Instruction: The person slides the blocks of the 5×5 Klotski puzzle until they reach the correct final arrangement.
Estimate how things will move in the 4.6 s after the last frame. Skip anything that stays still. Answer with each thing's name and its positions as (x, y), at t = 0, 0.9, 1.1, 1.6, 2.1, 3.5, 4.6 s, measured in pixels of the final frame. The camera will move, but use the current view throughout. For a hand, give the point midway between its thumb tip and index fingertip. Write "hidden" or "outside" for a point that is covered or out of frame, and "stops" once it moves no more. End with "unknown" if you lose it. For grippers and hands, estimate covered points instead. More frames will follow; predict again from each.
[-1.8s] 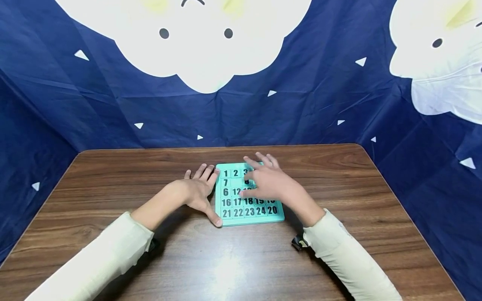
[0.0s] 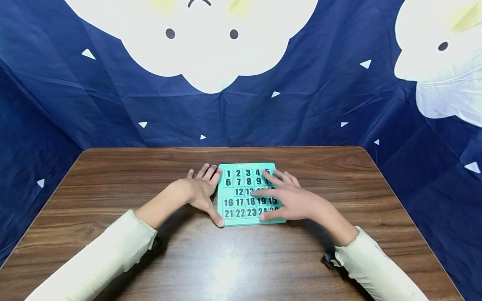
number 11 tile: hidden hidden (260, 192) (250, 191) (250, 191) hidden (240, 192)
number 13 tile: (249, 191) (239, 192) (239, 192) (239, 192) (239, 192) (240, 193) (251, 202)
right hand: (249, 207) (235, 203) (244, 202) (249, 207) (249, 206) (236, 209) (238, 204)

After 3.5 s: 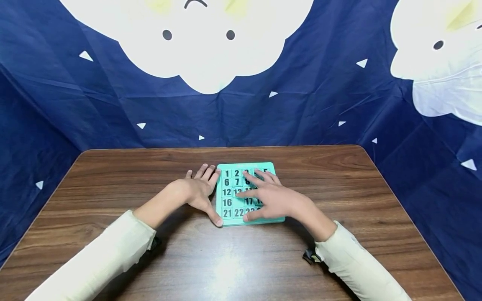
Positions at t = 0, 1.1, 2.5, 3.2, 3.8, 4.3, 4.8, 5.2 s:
number 11 tile: hidden (238, 191) (238, 191) (227, 193) (228, 200) stops
number 12 tile: (227, 192) (227, 192) (227, 192) (227, 192) (227, 192) (238, 201) stops
number 13 tile: (238, 192) (247, 200) stops
number 16 tile: (227, 202) (227, 202) (239, 201) (239, 202) (238, 191) (238, 192) (238, 192) (227, 193)
right hand: (234, 209) (237, 204) (229, 207) (226, 205) (228, 205) (229, 207) (229, 207) (223, 206)

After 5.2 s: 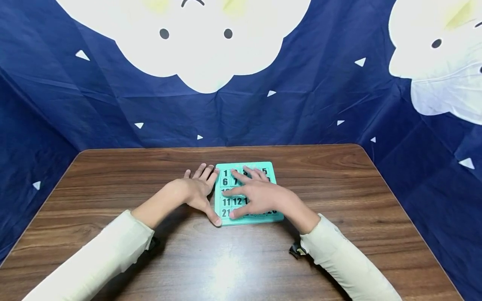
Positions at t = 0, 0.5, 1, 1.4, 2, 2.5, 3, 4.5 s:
number 11 tile: (226, 202) (226, 202) (226, 202) (226, 202) (226, 202) (226, 196) (226, 192) (226, 192)
number 12 tile: (236, 201) (236, 191) (236, 191) (237, 192) hidden hidden (239, 191) (239, 191)
number 13 tile: (247, 201) (247, 201) (247, 201) (247, 201) (247, 201) (247, 201) (232, 203) (225, 202)
number 16 tile: (225, 192) (226, 192) (226, 192) (226, 192) (229, 192) (237, 195) stops
right hand: (221, 205) (234, 202) (237, 203) (233, 205) (225, 203) (219, 209) (225, 212) (234, 207)

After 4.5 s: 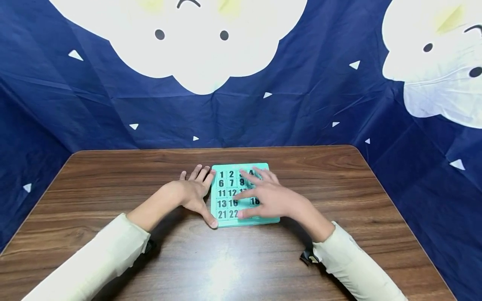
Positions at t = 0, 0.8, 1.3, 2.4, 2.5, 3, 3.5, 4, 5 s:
number 11 tile: (222, 193) (222, 193) (223, 204) (218, 197) stops
number 13 tile: (221, 204) (233, 203) (233, 195) (233, 195) (233, 195) (233, 195) (243, 192) stops
number 16 tile: (233, 203) hidden hidden (244, 201) (241, 201) (223, 201) stops
number 17 tile: (243, 191) (243, 191) (243, 191) (243, 191) (243, 191) (245, 200) (232, 201) stops
right hand: (230, 208) (228, 212) (219, 217) (238, 212) (236, 214) (239, 211) (236, 204) (225, 204) (257, 205)

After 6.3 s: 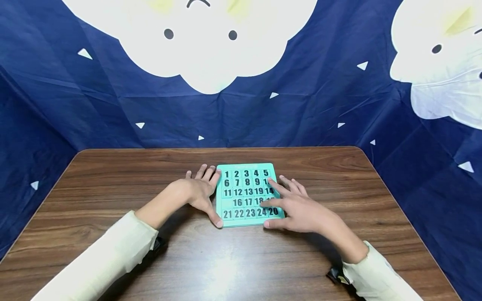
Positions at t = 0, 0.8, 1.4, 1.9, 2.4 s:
number 14 tile: (269, 191) (269, 191) (259, 191) stops
right hand: (255, 216) (262, 202) (267, 206) (270, 201) (268, 215)

